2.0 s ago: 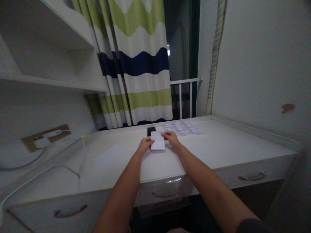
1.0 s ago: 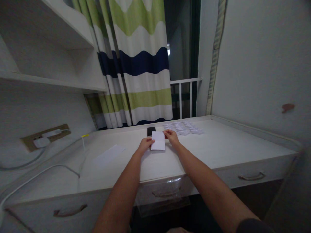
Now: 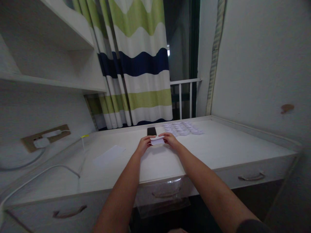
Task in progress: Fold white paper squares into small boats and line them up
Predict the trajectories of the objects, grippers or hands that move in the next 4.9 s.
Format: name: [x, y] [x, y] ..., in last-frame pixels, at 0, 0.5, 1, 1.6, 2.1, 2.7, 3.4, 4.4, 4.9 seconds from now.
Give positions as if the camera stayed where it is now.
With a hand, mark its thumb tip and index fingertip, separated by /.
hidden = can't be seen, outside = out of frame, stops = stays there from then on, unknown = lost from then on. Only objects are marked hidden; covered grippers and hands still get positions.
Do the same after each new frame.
left hand: [153, 140]/[155, 137] [155, 140]/[154, 138] [157, 143]/[155, 140] [157, 142]/[155, 139] [157, 140]/[156, 139] [156, 139]/[156, 140] [156, 138]/[157, 141] [158, 140]/[157, 142] [160, 142]/[157, 144]

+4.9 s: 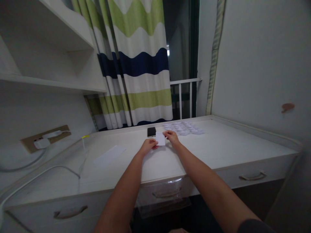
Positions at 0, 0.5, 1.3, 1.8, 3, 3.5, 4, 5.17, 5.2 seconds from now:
white folded paper: [160, 139] [159, 138] [159, 140] [159, 141] [157, 143] [156, 141] [155, 143] [153, 145] [153, 145]
left hand: [160, 142]/[158, 144] [158, 141]/[157, 143] [158, 138]/[159, 140] [161, 140]/[160, 141] [155, 141]/[155, 139] [155, 138]/[154, 137] [155, 138]/[153, 138] [152, 138]/[151, 139] [152, 138]/[151, 139]
right hand: [163, 133]/[164, 135] [162, 133]/[162, 134] [160, 134]/[160, 135] [160, 135]/[160, 136] [159, 139]/[158, 136] [158, 139]/[158, 138] [157, 138]/[158, 140] [156, 140]/[154, 139] [156, 140]/[153, 139]

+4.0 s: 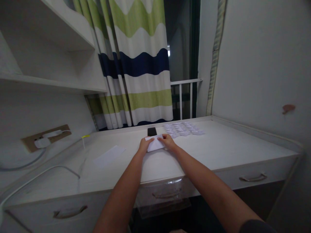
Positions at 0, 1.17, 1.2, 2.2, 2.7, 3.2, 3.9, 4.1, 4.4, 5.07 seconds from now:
left hand: [155, 139]/[153, 138] [152, 138]/[151, 139] [152, 138]/[151, 139] [151, 138]/[150, 139] [153, 136]/[152, 136] [157, 143]/[155, 140] [159, 144]/[157, 141] [159, 145]/[158, 142] [158, 144]/[157, 141] [157, 141]/[154, 138]
right hand: [157, 139]/[158, 140] [156, 140]/[154, 139] [156, 140]/[153, 139] [154, 141]/[152, 141] [156, 141]/[155, 138] [156, 140]/[157, 137] [158, 137]/[159, 139] stops

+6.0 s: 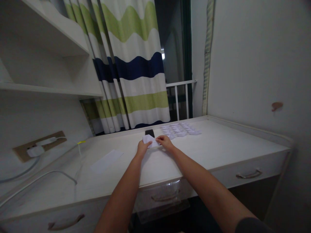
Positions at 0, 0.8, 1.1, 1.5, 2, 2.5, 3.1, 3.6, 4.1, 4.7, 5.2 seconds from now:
white folded paper: [151, 141] [155, 145] [155, 145] [156, 146] [155, 147] stops
left hand: [152, 142]/[149, 140] [156, 146]/[155, 143] [154, 141]/[153, 139] [153, 141]/[155, 138] [155, 141]/[154, 138] [157, 144]/[156, 146] [158, 146]/[156, 147] [157, 147]/[156, 147] [157, 147]/[155, 149] [156, 142]/[155, 147] [156, 142]/[155, 148]

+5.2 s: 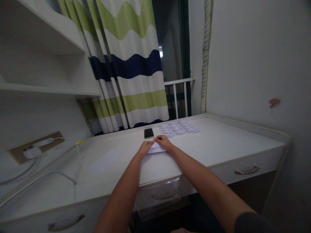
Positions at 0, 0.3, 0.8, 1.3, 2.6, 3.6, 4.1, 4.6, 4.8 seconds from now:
white folded paper: [155, 148] [156, 146] [156, 146] [156, 146] [156, 144] [156, 144] [155, 142] [150, 139] [150, 139]
left hand: [156, 140]/[154, 147] [155, 140]/[154, 147] [156, 141]/[153, 147] [156, 141]/[152, 147] [154, 139]/[154, 144] [156, 141]/[155, 139] [154, 141]/[155, 139] [148, 138]/[148, 136] [147, 138]/[148, 136]
right hand: [153, 139]/[154, 142] [155, 137]/[157, 142] [154, 138]/[155, 142] [153, 137]/[155, 142] [155, 136]/[158, 140] [155, 137]/[158, 141] [155, 137]/[154, 138] [155, 137]/[153, 135] [156, 136]/[153, 134]

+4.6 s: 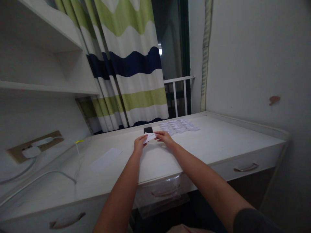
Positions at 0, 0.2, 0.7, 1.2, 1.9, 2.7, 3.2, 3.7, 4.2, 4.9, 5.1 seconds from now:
left hand: [148, 137]/[148, 135] [147, 137]/[147, 135] [149, 138]/[149, 136] [150, 138]/[151, 138] [151, 136]/[151, 137] [151, 136]/[151, 137] [151, 136]/[150, 132] [153, 139]/[151, 136] stops
right hand: [155, 135]/[153, 133] [155, 135]/[153, 133] [155, 138]/[153, 134] [153, 142]/[151, 140] [154, 135]/[155, 137] [155, 135]/[155, 136] [155, 135]/[156, 134] [154, 136]/[155, 135] [153, 140]/[154, 137] [154, 140]/[154, 139] [153, 140]/[153, 140]

